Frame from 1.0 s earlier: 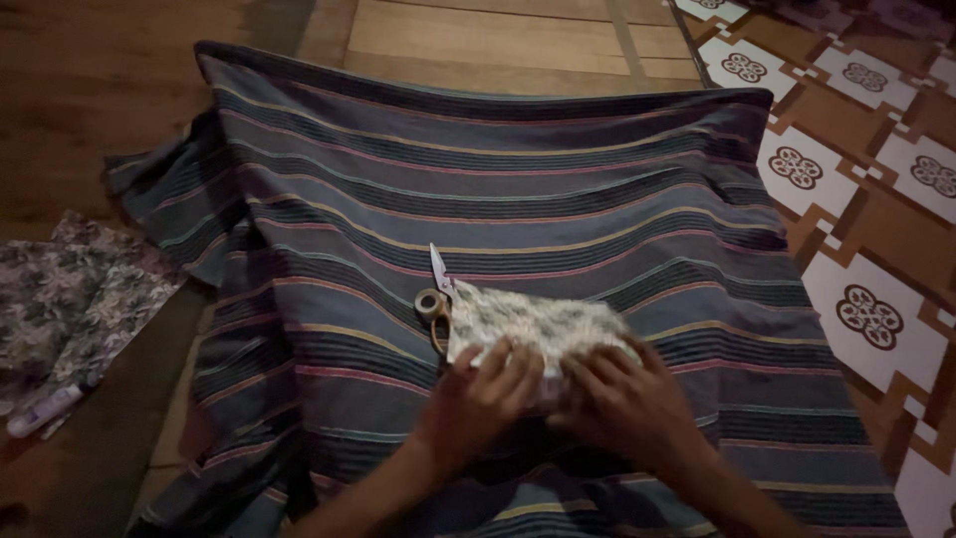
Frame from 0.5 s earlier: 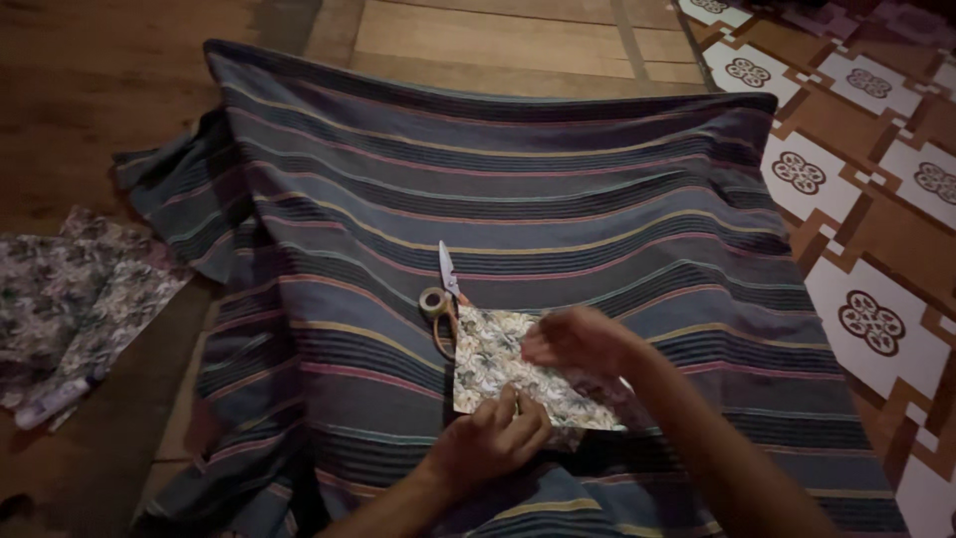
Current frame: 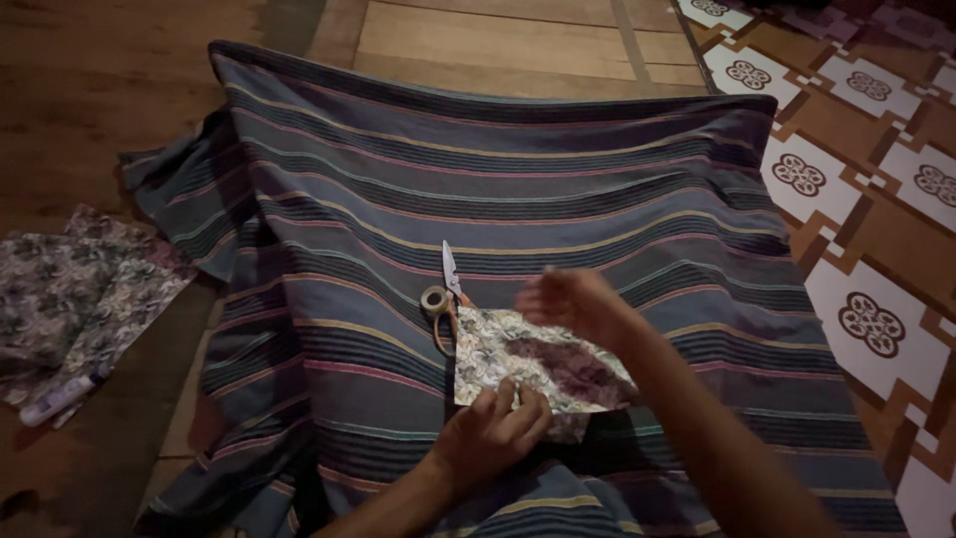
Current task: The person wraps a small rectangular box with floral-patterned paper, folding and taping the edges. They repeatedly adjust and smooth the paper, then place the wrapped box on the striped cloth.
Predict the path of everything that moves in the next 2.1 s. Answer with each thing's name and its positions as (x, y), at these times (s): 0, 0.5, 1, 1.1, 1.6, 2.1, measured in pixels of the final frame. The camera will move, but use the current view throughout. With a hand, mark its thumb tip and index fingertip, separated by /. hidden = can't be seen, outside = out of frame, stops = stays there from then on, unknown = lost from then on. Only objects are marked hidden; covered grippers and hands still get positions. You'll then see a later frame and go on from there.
small box wrapped in floral paper: (535, 371) (532, 369) (525, 366) (528, 367) (534, 363) (551, 297)
left hand: (528, 413)/(531, 398) (528, 410)/(532, 395) (528, 406)/(533, 395) (528, 407)/(534, 394) (531, 393)/(536, 380) (539, 326)/(547, 273)
right hand: (551, 273)/(529, 293) (566, 282)/(545, 297) (530, 286)/(512, 296) (539, 277)/(521, 283) (555, 279)/(541, 297) (564, 340)/(561, 266)

